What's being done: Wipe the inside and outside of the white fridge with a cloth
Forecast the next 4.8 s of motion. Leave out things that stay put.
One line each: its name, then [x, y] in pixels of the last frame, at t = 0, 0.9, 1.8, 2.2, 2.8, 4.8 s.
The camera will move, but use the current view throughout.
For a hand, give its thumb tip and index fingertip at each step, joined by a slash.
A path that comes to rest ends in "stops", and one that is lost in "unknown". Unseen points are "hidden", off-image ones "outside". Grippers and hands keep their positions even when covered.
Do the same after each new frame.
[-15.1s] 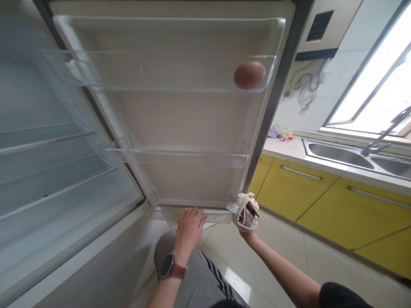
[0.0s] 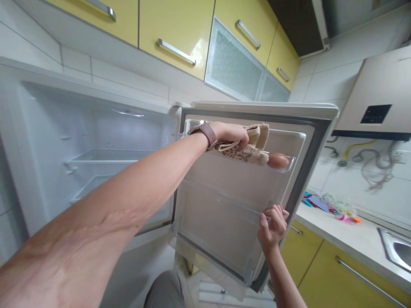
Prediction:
beige patterned cloth: [247, 144] [232, 140] [214, 138] [215, 138] [216, 137] hidden
left hand: [243, 149]/[244, 146] [229, 143]/[228, 143] [210, 139]/[209, 137] stops

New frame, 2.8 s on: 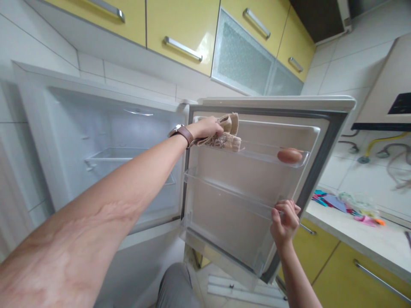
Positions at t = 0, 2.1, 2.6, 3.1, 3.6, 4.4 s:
beige patterned cloth: [224, 133] hidden hidden [213, 161] [257, 185] hidden
white fridge door: [249, 185] [250, 195] [246, 189] [247, 188] [246, 190] [243, 216]
right hand: [273, 209]/[274, 215] [271, 210]/[272, 217] [270, 211]/[271, 217] [269, 213]/[270, 220] stops

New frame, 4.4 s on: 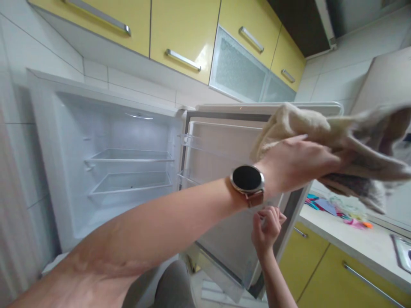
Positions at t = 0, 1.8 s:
white fridge door: [234, 214] [239, 191]

